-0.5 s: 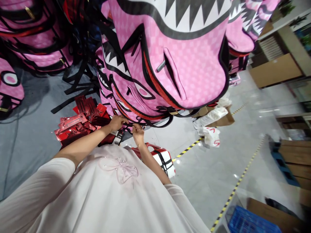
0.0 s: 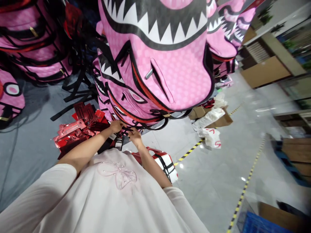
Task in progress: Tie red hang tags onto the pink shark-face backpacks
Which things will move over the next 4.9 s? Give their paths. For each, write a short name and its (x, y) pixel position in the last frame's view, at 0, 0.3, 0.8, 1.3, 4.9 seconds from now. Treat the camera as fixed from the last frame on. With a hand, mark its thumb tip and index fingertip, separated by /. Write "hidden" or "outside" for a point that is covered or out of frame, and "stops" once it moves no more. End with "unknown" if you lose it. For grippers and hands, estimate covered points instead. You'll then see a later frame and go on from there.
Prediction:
red hang tag with white label: (119, 138) (121, 133) (117, 134) (122, 137) (126, 136)
left hand: (122, 125)/(126, 127) (122, 126)/(125, 127) (118, 132)/(122, 128) (121, 130)/(122, 129) unknown
right hand: (129, 131)/(129, 130) (132, 130)/(129, 131) (131, 136)/(128, 137) (129, 133)/(130, 134) (131, 134)/(131, 134)

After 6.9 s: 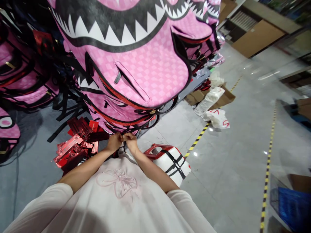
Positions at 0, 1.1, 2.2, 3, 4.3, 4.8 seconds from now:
red hang tag with white label: (122, 148) (122, 147) hidden hidden (113, 157) (106, 147)
left hand: (122, 139)/(122, 139) (121, 139)/(124, 140) (121, 141)/(123, 140) (121, 141)/(123, 141) (117, 141)/(120, 140) (80, 153)/(81, 153)

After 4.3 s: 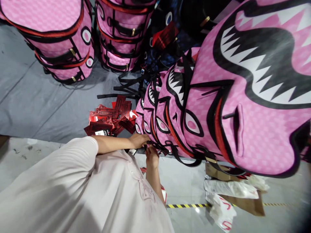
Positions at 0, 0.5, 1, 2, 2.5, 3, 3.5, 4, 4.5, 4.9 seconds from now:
red hang tag with white label: (133, 151) (137, 140) (142, 146) (155, 164) (155, 164) (155, 164) (155, 164) (155, 164) (155, 164) hidden
red hang tag with white label: hidden hidden (111, 116) (146, 130) (156, 143) (156, 150) (164, 151) (163, 153) (168, 153) (164, 154)
left hand: (145, 143)/(147, 144) (111, 123)/(111, 123) (105, 127)/(105, 129) (151, 129)/(151, 128) (162, 141)/(161, 142) (162, 147)/(163, 139) (164, 143)/(170, 145) (164, 144)/(174, 148) (168, 146)/(176, 150) (167, 150)/(169, 152)
right hand: (150, 147)/(150, 147) (133, 138)/(134, 141) (124, 119)/(123, 122) (165, 147)/(167, 140) (171, 150)/(167, 146) (175, 158)/(173, 157) (178, 165)/(170, 163) (187, 165)/(178, 162) (187, 159)/(179, 160) (181, 153)/(175, 154)

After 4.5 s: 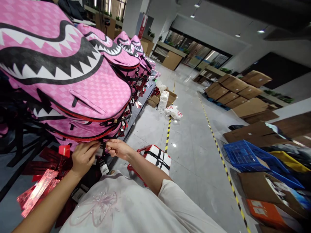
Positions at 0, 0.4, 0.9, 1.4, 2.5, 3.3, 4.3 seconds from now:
red hang tag with white label: (99, 152) (105, 153) (106, 153) (106, 154) (106, 155) (105, 155) (109, 150)
left hand: (96, 148)/(103, 142) (102, 148)/(106, 147) (102, 148)/(107, 147) (102, 149)/(105, 149) (103, 151)/(106, 153) (101, 151)/(102, 151) (102, 150)/(104, 151)
right hand: (106, 142)/(110, 144) (105, 140)/(107, 143) (104, 141)/(107, 143) (105, 142)/(107, 144) (103, 145)/(105, 148) stops

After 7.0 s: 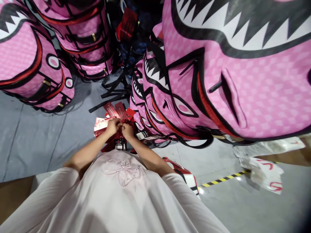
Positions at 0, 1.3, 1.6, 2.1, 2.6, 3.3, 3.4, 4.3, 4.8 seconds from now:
red hang tag with white label: (119, 128) (170, 137) (178, 141) (180, 152) (188, 158) (199, 159) (198, 155) (193, 156) (195, 155)
left hand: (121, 124)/(121, 124) (175, 128)/(178, 127) (190, 131)/(192, 132) (183, 158)/(195, 137) (192, 149)/(200, 149) (212, 161)/(213, 160) (207, 150)/(203, 148) (199, 142)/(196, 141) (204, 144)/(204, 145)
right hand: (123, 127)/(120, 126) (210, 139)/(206, 135) (213, 138)/(205, 131) (218, 140)/(208, 137) (228, 161)/(210, 154) (230, 149)/(216, 146) (228, 146)/(216, 144) (213, 144)/(208, 146) (218, 145)/(212, 148)

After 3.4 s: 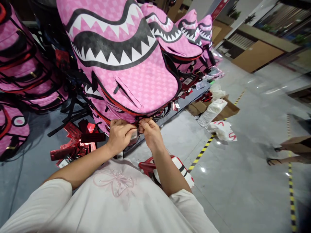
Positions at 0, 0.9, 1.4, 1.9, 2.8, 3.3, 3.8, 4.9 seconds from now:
red hang tag with white label: (133, 136) (133, 138) (132, 137) (131, 142) (135, 131) (136, 131) (136, 128) (135, 128)
left hand: (135, 129)/(136, 129) (134, 127)/(133, 127) (135, 126)/(137, 127) (133, 126)/(136, 125) (136, 125)/(137, 126) (136, 125)/(138, 125) (138, 123)/(136, 125) (138, 123)/(137, 123)

